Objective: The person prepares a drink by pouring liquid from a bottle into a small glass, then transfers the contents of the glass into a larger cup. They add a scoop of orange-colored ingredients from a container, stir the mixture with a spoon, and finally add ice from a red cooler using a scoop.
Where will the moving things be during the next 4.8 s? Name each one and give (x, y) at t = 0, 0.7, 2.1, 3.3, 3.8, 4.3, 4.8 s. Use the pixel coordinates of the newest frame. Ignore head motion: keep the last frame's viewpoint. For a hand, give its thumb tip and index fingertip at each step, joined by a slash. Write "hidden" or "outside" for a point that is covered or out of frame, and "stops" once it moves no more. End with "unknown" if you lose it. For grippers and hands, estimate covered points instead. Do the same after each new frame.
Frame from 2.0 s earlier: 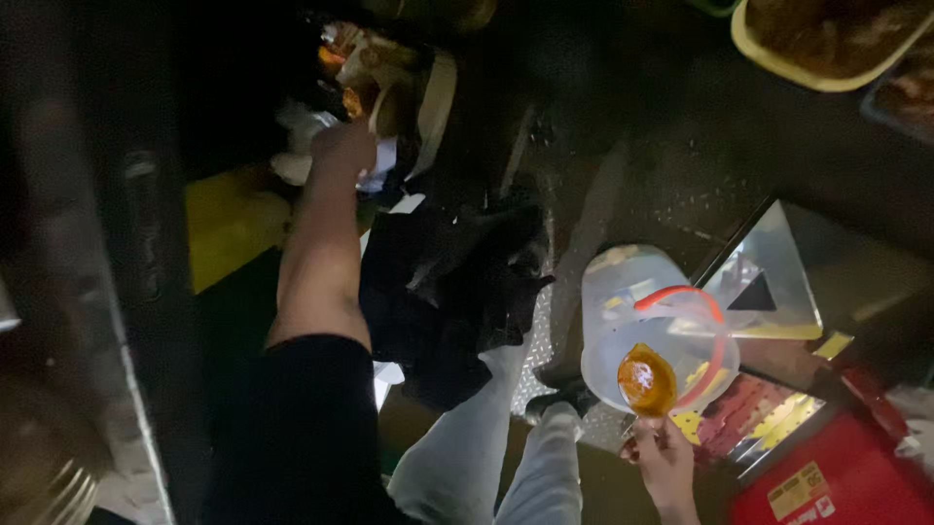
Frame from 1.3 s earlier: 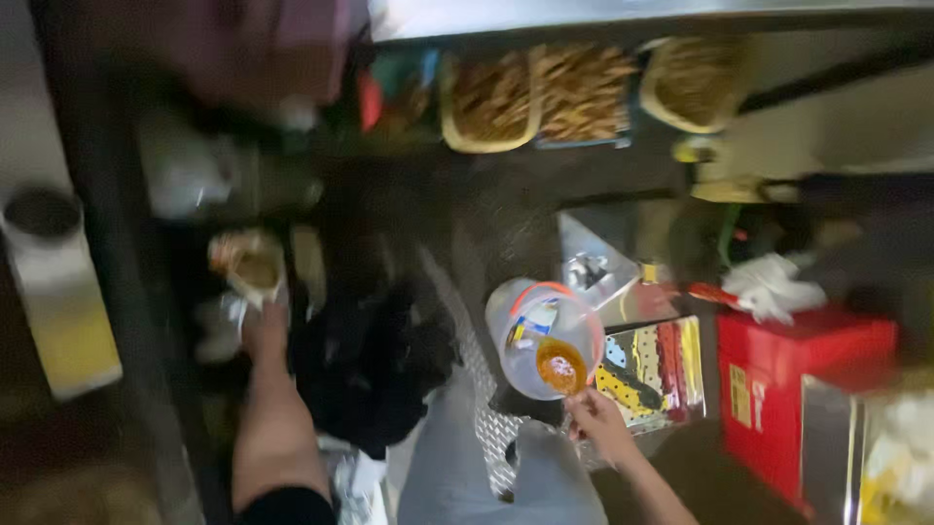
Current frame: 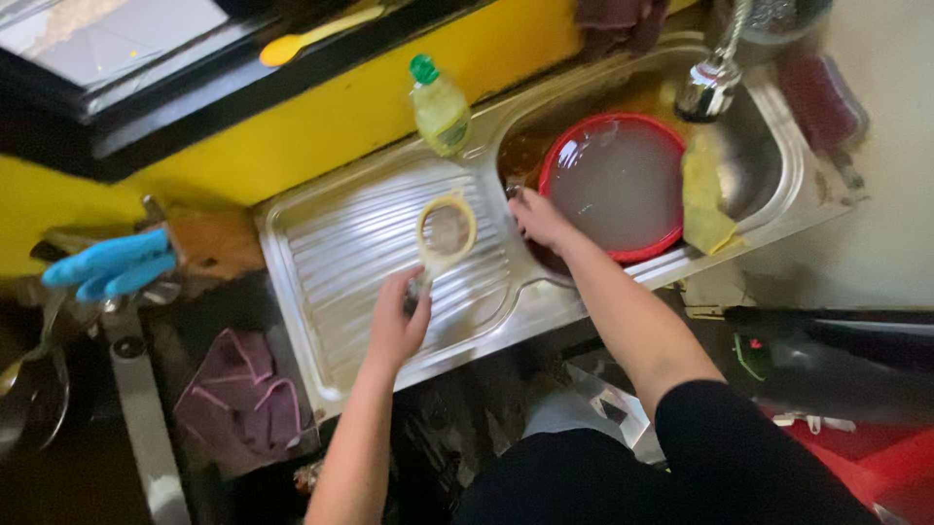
small cream plastic strainer: (444, 236) (551, 177) hidden hidden hidden hidden hidden
left hand: (426, 298)/(420, 270) (461, 361)/(448, 336) outside outside outside outside outside
right hand: (514, 198)/(511, 200) (527, 369)/(512, 370) outside outside outside unknown

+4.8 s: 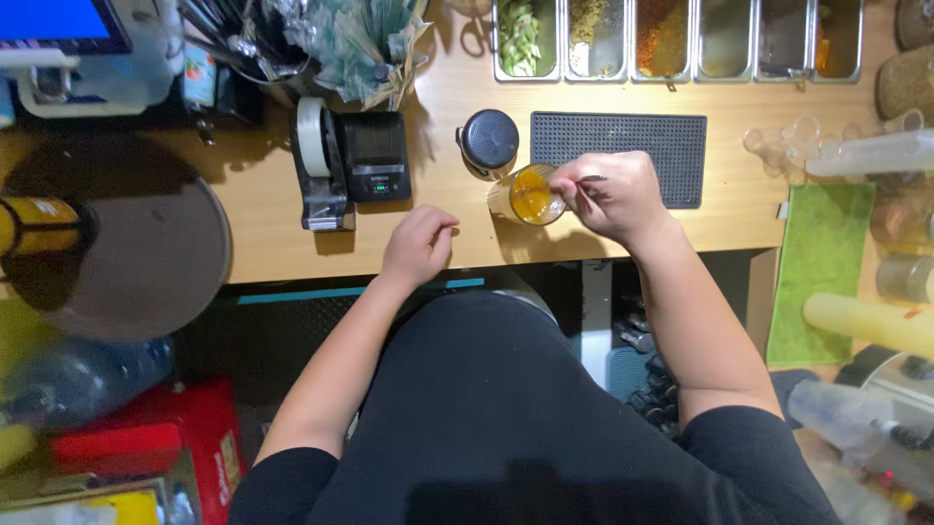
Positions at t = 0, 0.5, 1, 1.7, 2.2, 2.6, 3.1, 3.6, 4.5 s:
long metal bar spoon with fork end: (566, 187) (579, 156) (582, 159) (582, 159) (582, 159) (582, 159) (582, 159) (578, 172) (561, 180)
small pale green slice: hidden hidden hidden hidden (626, 123) (543, 188) hidden hidden hidden
left hand: (447, 229)/(450, 224) (453, 223)/(451, 213) (450, 219)/(441, 206) (451, 220)/(442, 207) (453, 221)/(444, 210) (456, 227)/(449, 214) (451, 227)/(445, 216) (488, 232)/(475, 197) (517, 224)/(502, 175)
right hand: (556, 176)/(562, 182) (587, 148)/(571, 135) (521, 70)/(523, 47) (512, 59)/(520, 55) (629, 118)/(629, 112) (566, 205)/(569, 194) (559, 48)/(558, 23) (558, 189)/(549, 172) (558, 179)/(560, 174)

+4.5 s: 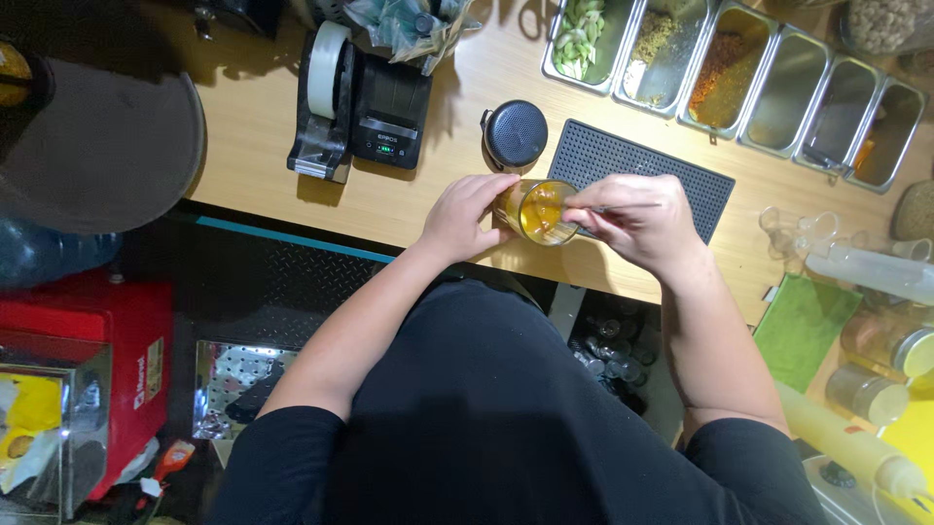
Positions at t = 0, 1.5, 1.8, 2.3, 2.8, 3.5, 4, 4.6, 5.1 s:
long metal bar spoon with fork end: (575, 209) (585, 225) (587, 236) (576, 232) (580, 217) (570, 206) (579, 216) (600, 208) hidden
left hand: (514, 231)/(514, 177) (508, 232)/(512, 180) (512, 230)/(511, 177) (508, 230)/(509, 177) (506, 229)/(515, 180) (504, 230)/(513, 179) (510, 229)/(512, 177) (473, 249)/(476, 199) (343, 349)/(338, 342)
right hand: (572, 205)/(576, 200) (599, 221)/(596, 222) (595, 221)/(588, 221) (573, 233)/(576, 231) (590, 225)/(582, 220) (576, 220)/(574, 210) (588, 212)/(577, 212) (643, 188)/(618, 187) (437, 292)/(438, 290)

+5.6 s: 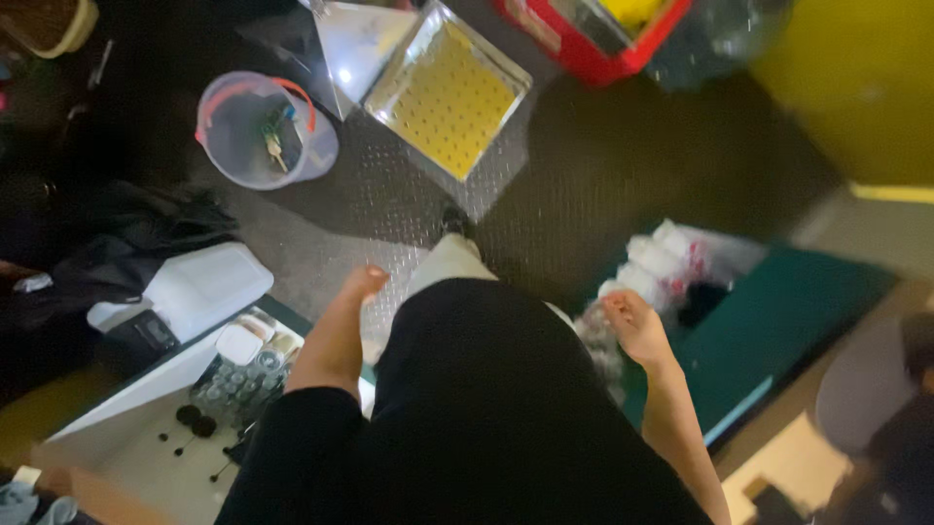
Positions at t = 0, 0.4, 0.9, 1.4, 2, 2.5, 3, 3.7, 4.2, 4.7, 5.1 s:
square steel box filled with bags: (606, 20) (606, 20) outside outside (441, 101) (440, 99) (432, 91) (457, 83) stops
red cooler lid: (584, 51) (584, 51) (584, 51) (584, 51) (584, 51) (584, 51) (584, 51) outside outside outside outside
left hand: (407, 260)/(396, 259) (460, 72)/(455, 80) outside (476, 51)/(473, 66) (384, 157)/(381, 160) (386, 157)/(383, 160) (379, 125)/(373, 128) outside outside (488, 19)/(489, 7) (503, 11)/outside
right hand: (607, 307)/(604, 305) (688, 122)/(690, 126) outside outside (509, 60)/(510, 55) (507, 49)/(505, 44) (512, 62)/(513, 58) outside outside outside outside

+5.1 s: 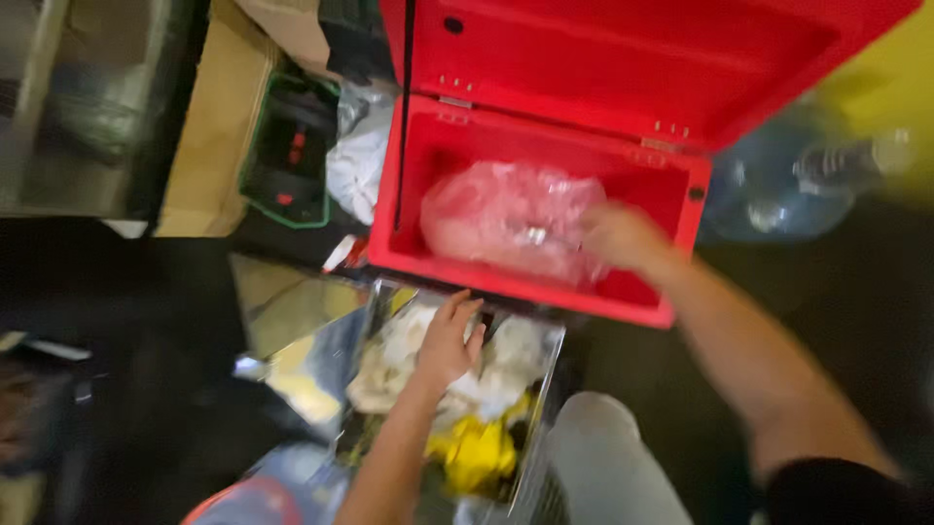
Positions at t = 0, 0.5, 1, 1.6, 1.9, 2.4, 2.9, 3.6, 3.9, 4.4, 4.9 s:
metal ice scoop: (537, 235) (532, 225) (533, 206) (508, 222) (516, 230) (507, 224) (507, 232) (540, 208) (536, 226) (527, 231) (567, 194)
clear plastic ice bag: (514, 222) (514, 222) (530, 218) (536, 224) (539, 226) (538, 224) (536, 228) (533, 231) (527, 232) stops
left hand: (480, 325)/(477, 297) (507, 238)/(495, 203) (470, 222)/(458, 195) (486, 251)/(468, 221) (486, 251)/(465, 221) (485, 249)/(465, 219) (483, 251)/(462, 221) (477, 250)/(462, 229) (476, 248)/(463, 229) (479, 251)/(466, 230) (482, 250)/(474, 232)
right hand: (586, 231)/(582, 220) (541, 224)/(541, 221) (562, 212)/(552, 188) (531, 226)/(529, 216) (538, 219)/(534, 212) (530, 225)/(514, 215) (524, 238)/(507, 227) (565, 206)/(549, 193) (552, 224)/(538, 211) (546, 233)/(530, 219) (593, 201)/(577, 183)

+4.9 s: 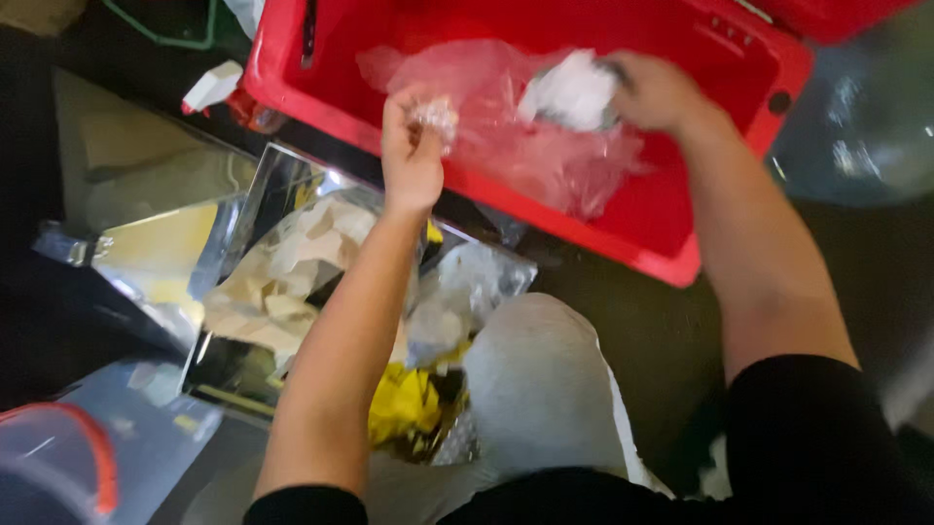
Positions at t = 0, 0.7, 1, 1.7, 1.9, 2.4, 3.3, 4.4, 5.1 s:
metal ice scoop: (572, 92) outside hidden outside outside outside outside outside outside
clear plastic ice bag: (508, 125) (579, 156) stops
left hand: (435, 126)/(428, 89) outside outside unknown
right hand: (613, 99)/(597, 67) outside unknown

